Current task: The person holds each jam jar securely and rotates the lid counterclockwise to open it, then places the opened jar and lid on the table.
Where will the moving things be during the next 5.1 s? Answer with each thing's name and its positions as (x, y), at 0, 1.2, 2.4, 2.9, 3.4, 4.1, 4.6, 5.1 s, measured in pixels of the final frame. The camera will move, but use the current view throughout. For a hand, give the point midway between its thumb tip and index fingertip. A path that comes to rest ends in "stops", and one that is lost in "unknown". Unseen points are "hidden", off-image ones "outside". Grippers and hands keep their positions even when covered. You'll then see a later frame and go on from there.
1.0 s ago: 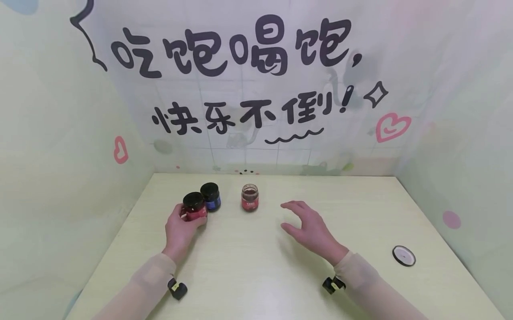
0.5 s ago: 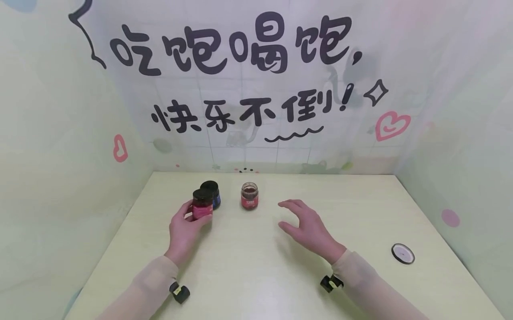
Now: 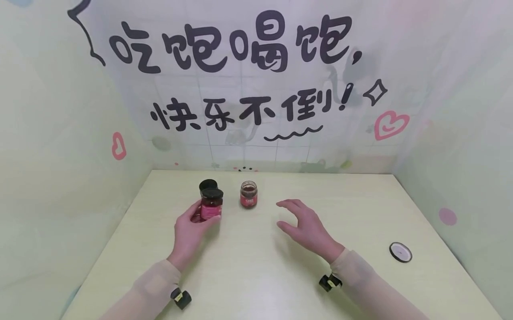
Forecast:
pink-labeled red jam jar: (212, 207) (232, 215) (251, 224) (259, 231) (264, 235) (264, 239) stops
black jar lid with white underside: (212, 194) (236, 202) (258, 210) (268, 217) (273, 223) (274, 226) stops
left hand: (205, 206) (224, 215) (246, 226) (254, 231) (259, 235) (263, 241) stops
right hand: (270, 213) (271, 208) (262, 207) (261, 214) (260, 218) (259, 224) (257, 226) (255, 224)

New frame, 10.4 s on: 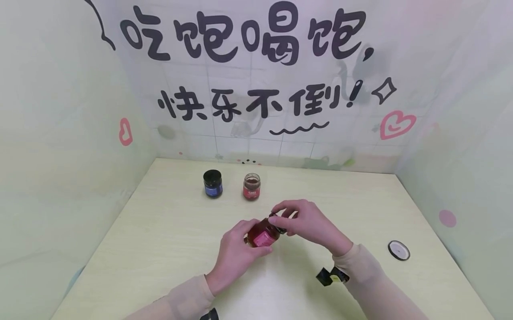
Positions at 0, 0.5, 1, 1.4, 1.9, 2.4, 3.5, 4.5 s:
black jar lid with white underside: (277, 223) (276, 222) (276, 222) (276, 223) (277, 223) (277, 223) (279, 225) (292, 220)
right hand: (263, 217) (262, 218) (263, 219) (263, 220) (265, 222) (265, 221) (264, 220) (278, 216)

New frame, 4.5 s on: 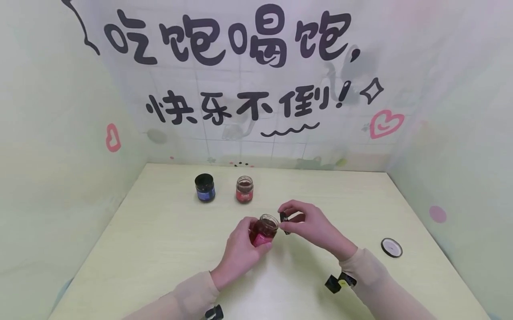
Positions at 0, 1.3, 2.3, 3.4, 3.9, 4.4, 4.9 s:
pink-labeled red jam jar: (264, 231) (258, 213) (260, 206) (263, 203) (265, 201) (265, 198) (267, 196)
black jar lid with white underside: (285, 222) (300, 234) (322, 240) (345, 246) (356, 248) (366, 253) (373, 256)
left hand: (259, 232) (253, 216) (256, 209) (259, 206) (260, 204) (260, 201) (261, 200)
right hand: (271, 219) (288, 232) (314, 239) (334, 243) (344, 250) (356, 254) (364, 258)

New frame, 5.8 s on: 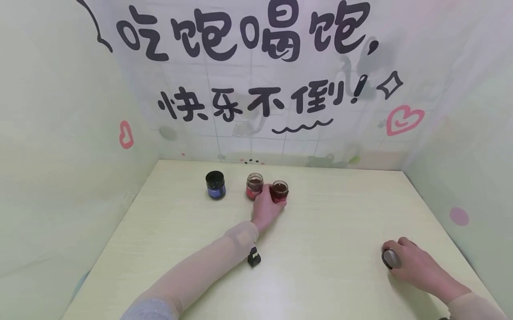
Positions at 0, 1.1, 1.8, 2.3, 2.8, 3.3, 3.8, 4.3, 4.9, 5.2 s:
left hand: (273, 194) (273, 197) (266, 203) (262, 208) (250, 205) (238, 202) (226, 199) (219, 198) (211, 195) (210, 193)
right hand: (380, 260) (379, 258) (363, 240) (350, 229) (335, 221) (326, 217) (321, 215) (316, 214) (311, 213) (308, 212)

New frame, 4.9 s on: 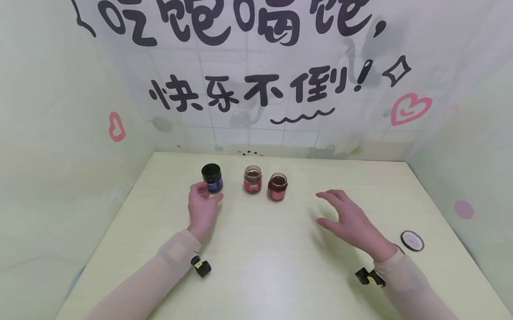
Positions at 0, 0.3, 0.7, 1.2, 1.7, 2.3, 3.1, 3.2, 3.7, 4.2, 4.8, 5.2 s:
blue-labeled jam jar with black lid: (212, 178) (212, 178) (212, 178) (211, 177) (212, 177) (212, 177) (212, 177) (212, 177) (216, 180) (222, 182) (231, 187) (238, 191)
left hand: (207, 189) (206, 187) (205, 182) (207, 180) (208, 179) (209, 181) (210, 181) (210, 181) (212, 183) (217, 184) (226, 190) (233, 194)
right hand: (310, 207) (307, 207) (305, 207) (299, 205) (296, 205) (288, 205) (278, 204) (278, 204) (273, 206) (271, 205) (271, 202) (271, 199)

